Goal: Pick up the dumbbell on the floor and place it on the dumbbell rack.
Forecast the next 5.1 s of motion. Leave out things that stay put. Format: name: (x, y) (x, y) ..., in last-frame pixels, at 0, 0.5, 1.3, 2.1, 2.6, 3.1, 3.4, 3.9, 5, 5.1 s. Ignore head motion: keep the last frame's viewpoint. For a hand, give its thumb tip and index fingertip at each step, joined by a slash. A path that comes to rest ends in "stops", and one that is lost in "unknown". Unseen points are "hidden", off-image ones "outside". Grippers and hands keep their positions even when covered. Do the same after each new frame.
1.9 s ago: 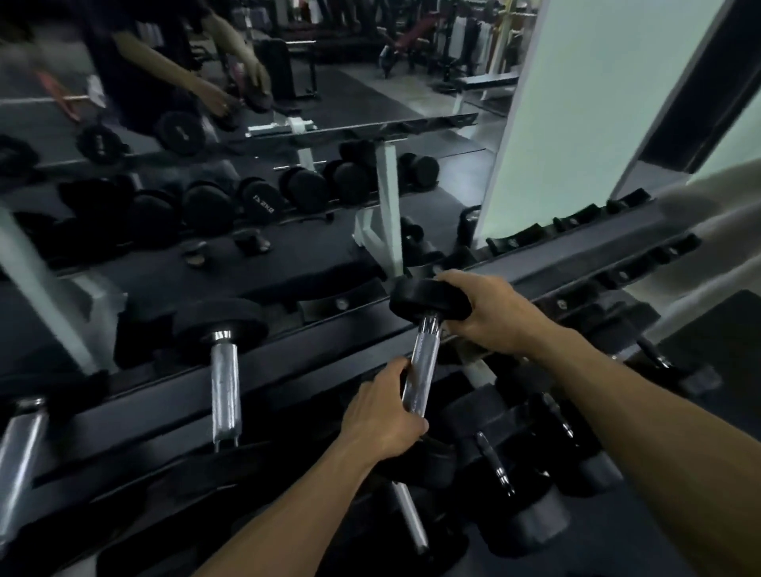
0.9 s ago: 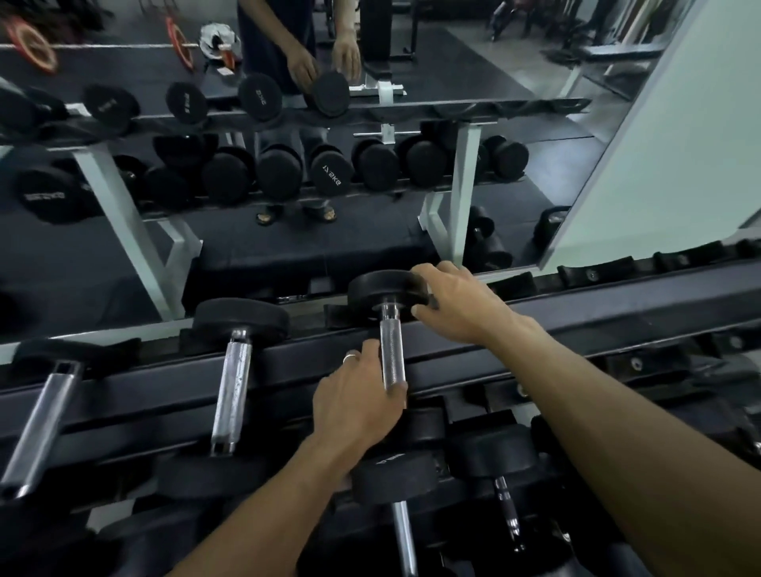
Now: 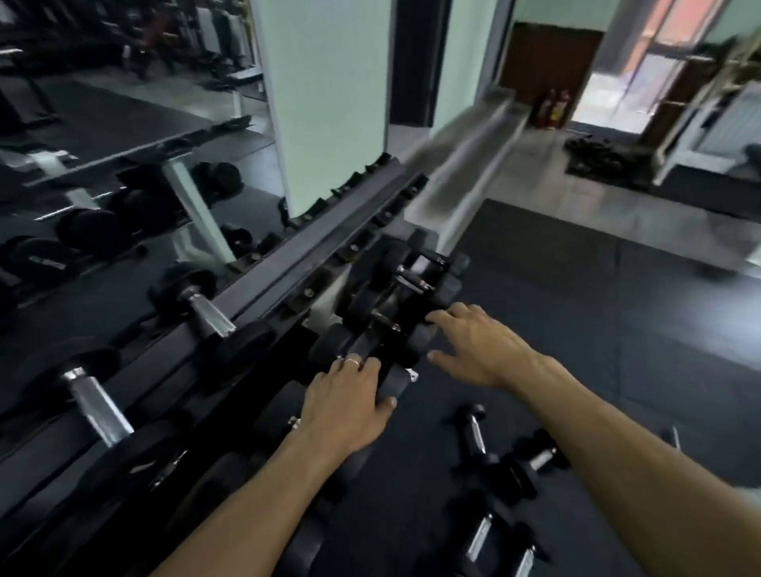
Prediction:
large black 7.5 kg dumbbell: (479, 539) (479, 539) (479, 539) (484, 533) (511, 478) (566, 389) (528, 343) (350, 259) (285, 240) (286, 237)
left hand: (398, 389)/(381, 362) (575, 504)/(547, 465) (507, 513)/(497, 498) (486, 550)/(477, 535) (512, 499)/(502, 488) (559, 408)/(540, 384) (528, 364)/(505, 345) (365, 279)/(350, 276) (304, 252)/(297, 257) (302, 252)/(298, 257)
right hand: (427, 351)/(426, 313) (617, 461)/(606, 422) (526, 501)/(527, 483) (493, 514)/(492, 503) (521, 456)/(521, 449) (577, 358)/(574, 346) (535, 307)/(529, 296) (356, 233)/(347, 225) (275, 219)/(263, 202) (278, 220)/(266, 199)

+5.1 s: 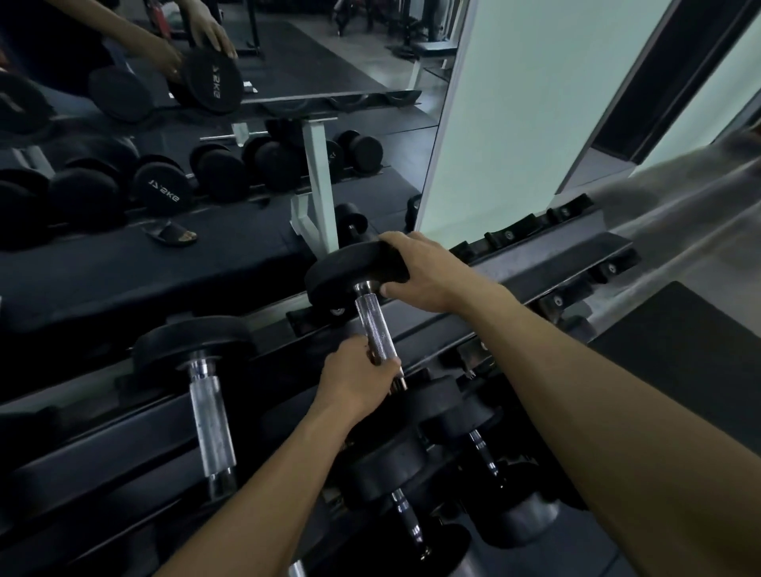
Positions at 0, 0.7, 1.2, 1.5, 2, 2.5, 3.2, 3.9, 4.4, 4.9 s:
small black dumbbell with chrome handle: outside outside outside outside outside outside outside outside outside (607, 328)
left hand: (397, 359)/(386, 361) outside outside outside outside outside outside outside outside (621, 368)/(591, 332)
right hand: (381, 288)/(378, 241) outside/(708, 565) outside outside outside outside outside outside outside (627, 289)/(620, 271)

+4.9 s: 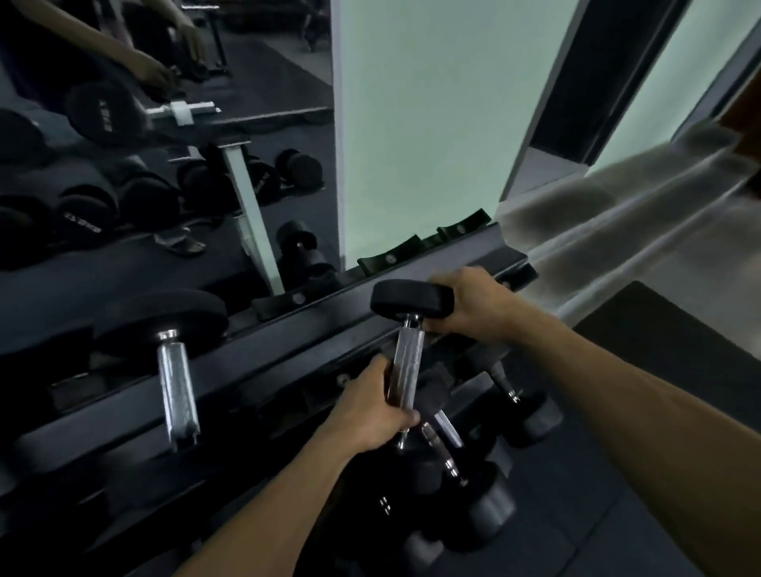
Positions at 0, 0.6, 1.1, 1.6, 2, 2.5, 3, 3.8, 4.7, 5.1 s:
small black dumbbell with chrome handle: (405, 371) (323, 317) (326, 317) (330, 322) stops
small black dumbbell with chrome handle: outside outside outside outside outside outside outside outside outside (538, 427)
left hand: (422, 414)/(401, 374) (348, 336)/(323, 322) (345, 338)/(329, 331) (482, 488)/(457, 439) outside outside outside outside outside (534, 478)/(524, 411)
right hand: (428, 327)/(425, 308) (330, 285)/(318, 271) (354, 288)/(353, 262) (519, 452)/(512, 395) outside/(632, 576) outside outside outside outside (567, 383)/(581, 365)

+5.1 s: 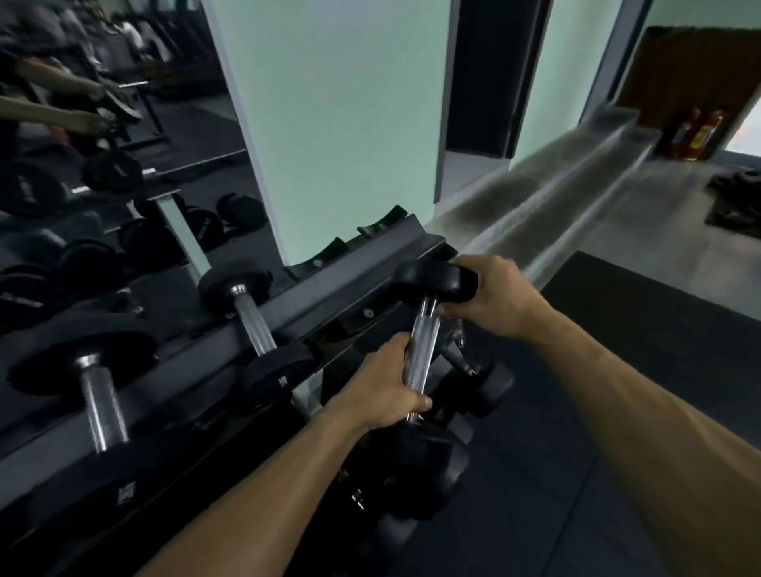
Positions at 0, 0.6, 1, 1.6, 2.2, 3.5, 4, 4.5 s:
small black dumbbell with chrome handle: (421, 355) (364, 266) (342, 262) stops
left hand: (434, 403)/(420, 351) (386, 291)/(364, 267) (365, 276)/(342, 268) (359, 262)/(340, 254) (366, 275)/(353, 257) outside outside outside
right hand: (438, 312)/(443, 293) (364, 232)/(358, 223) (334, 240)/(325, 229) (343, 232)/(333, 215) (388, 242)/(378, 212) outside outside outside

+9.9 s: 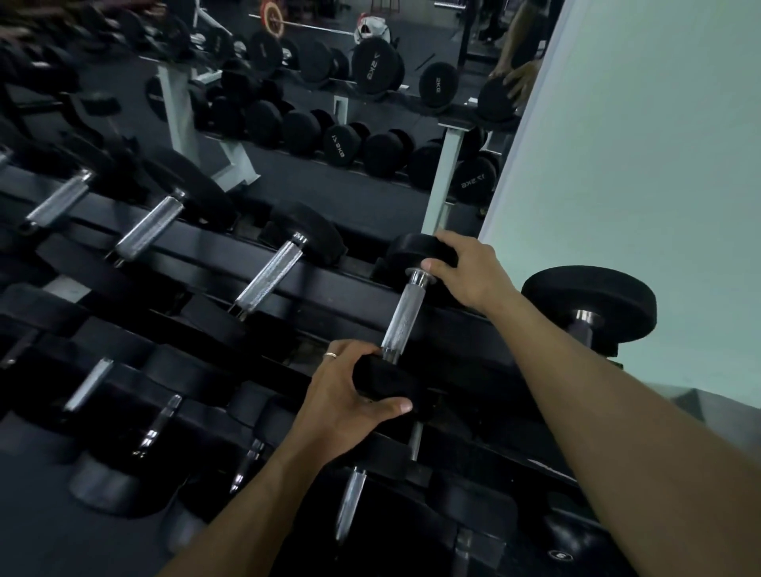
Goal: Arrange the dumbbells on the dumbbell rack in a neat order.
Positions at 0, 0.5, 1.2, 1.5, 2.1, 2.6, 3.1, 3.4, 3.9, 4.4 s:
small black dumbbell with chrome handle: (404, 316) (418, 316) (446, 289) (446, 289) (446, 289) (446, 289) (446, 289) (446, 289) hidden hidden
left hand: (411, 410)/(390, 361) (349, 376)/(331, 329) (246, 359)/(229, 303) (251, 354)/(228, 304) (246, 345)/(225, 292) (123, 286)/(86, 232) (131, 285)/(95, 235) (137, 282)/(96, 234) (120, 272)/(86, 224) (19, 251)/outside
right hand: (422, 262)/(432, 235) (386, 250)/(400, 213) (301, 230)/(317, 206) (292, 223)/(306, 199) (272, 220)/(294, 195) (172, 194)/(195, 153) (184, 189)/(192, 156) (186, 189)/(192, 156) (126, 166)/(149, 135) (57, 170)/(90, 135)

